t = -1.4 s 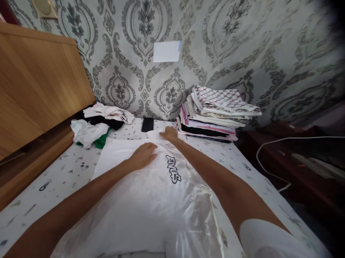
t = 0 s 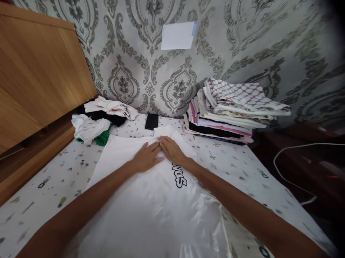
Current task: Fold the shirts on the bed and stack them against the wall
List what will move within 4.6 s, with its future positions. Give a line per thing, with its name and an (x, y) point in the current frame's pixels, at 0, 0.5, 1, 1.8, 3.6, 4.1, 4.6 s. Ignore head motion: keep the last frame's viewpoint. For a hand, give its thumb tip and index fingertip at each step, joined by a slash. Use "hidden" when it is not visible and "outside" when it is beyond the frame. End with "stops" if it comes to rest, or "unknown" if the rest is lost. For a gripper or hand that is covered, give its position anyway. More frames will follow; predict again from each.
white T-shirt with black print: (154, 188) (152, 182) (152, 178) (150, 186) (152, 199) (145, 177) (146, 175)
left hand: (163, 158)/(163, 148) (130, 140)/(129, 137) (153, 128)/(154, 126) (196, 242)/(192, 203) unknown
right hand: (161, 143)/(156, 139) (175, 133)/(176, 132) (176, 129)/(175, 127) (199, 187)/(192, 174) outside (192, 173)/(190, 175) (202, 188)/(204, 196)

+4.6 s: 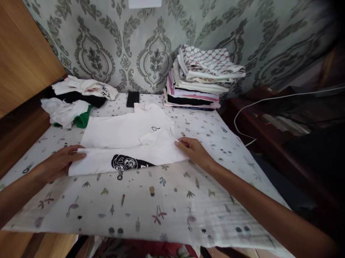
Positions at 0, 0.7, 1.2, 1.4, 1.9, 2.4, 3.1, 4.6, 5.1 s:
right hand: (175, 142)/(178, 149) (202, 146)/(191, 143) (192, 156)/(189, 147) (192, 157)/(188, 149) (191, 157)/(186, 149) (193, 156)/(189, 148) (192, 159)/(193, 160) (161, 128)/(160, 127) (144, 149)/(140, 141)

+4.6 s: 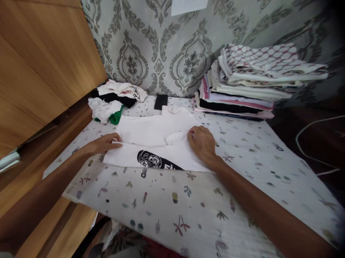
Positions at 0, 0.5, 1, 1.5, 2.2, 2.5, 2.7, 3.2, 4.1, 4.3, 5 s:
white T-shirt with black print: (156, 141) (157, 139) (155, 140) (159, 141) (161, 143) (158, 142) (157, 141) (157, 140) (159, 146) (161, 146) (157, 150)
left hand: (122, 145)/(120, 144) (117, 143)/(116, 140) (138, 164)/(142, 146) (156, 111)/(159, 108) (165, 109)/(165, 108) (150, 111)/(148, 112) (136, 119)/(135, 118) (130, 117)/(130, 117) (147, 132)/(151, 125) (168, 134)/(177, 129) (176, 139)/(184, 136)
right hand: (190, 133)/(188, 132) (170, 152)/(166, 143) (172, 153)/(168, 142) unknown

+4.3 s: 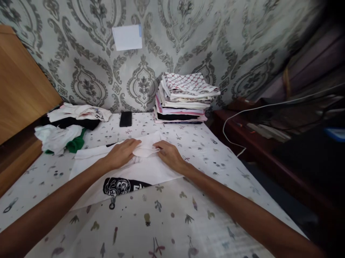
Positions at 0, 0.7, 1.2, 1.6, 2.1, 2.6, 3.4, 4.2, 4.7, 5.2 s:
left hand: (132, 152)/(139, 145) (140, 154)/(147, 150) (148, 153)/(151, 155) (154, 157)/(156, 155) (158, 164)/(162, 153) (158, 164)/(163, 153) (159, 165)/(163, 153) (159, 165)/(161, 153) (167, 164)/(170, 156) (157, 158)/(159, 149)
right hand: (161, 151)/(152, 147) (167, 135)/(160, 137) (163, 133)/(156, 133) (164, 134)/(157, 133) (162, 130)/(156, 129) (173, 119)/(164, 120) (174, 119)/(163, 121) (202, 140)/(187, 137) (196, 163)/(188, 160) (179, 163)/(174, 159)

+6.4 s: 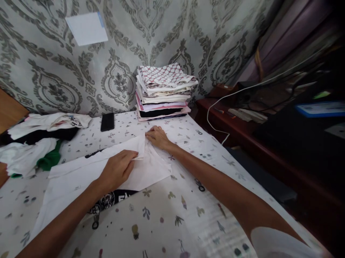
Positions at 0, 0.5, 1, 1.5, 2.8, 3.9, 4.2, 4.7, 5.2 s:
left hand: (132, 160)/(139, 157) (137, 167)/(143, 166) (109, 168)/(112, 166) (48, 170)/(49, 172) (46, 185)/(50, 183) (88, 167)/(89, 168) (85, 170)/(86, 171) (96, 169)/(105, 166) (55, 174)/(60, 173)
right hand: (147, 135)/(144, 136) (148, 136)/(145, 135) (120, 165)/(118, 163) (117, 159)/(120, 161) (116, 158)/(114, 160) (115, 160)/(114, 159) (115, 158)/(114, 159) (113, 159)/(109, 161) (111, 162)/(114, 165)

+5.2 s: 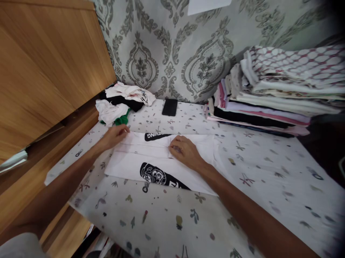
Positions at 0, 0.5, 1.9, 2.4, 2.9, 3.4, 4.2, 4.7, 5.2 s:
left hand: (127, 135)/(129, 135) (120, 142)/(120, 135) (138, 136)/(138, 127) (140, 151)/(144, 138) (135, 151)/(134, 136) (145, 138)/(145, 127) (130, 130)/(130, 125) (130, 135)/(132, 133) (143, 161)/(149, 160)
right hand: (170, 147)/(171, 151) (164, 148)/(162, 145) (158, 139)/(157, 129) (154, 152)/(148, 146) (161, 149)/(162, 137) (227, 156)/(219, 149) (215, 169)/(216, 158) (190, 165)/(185, 160) (140, 145)/(139, 145)

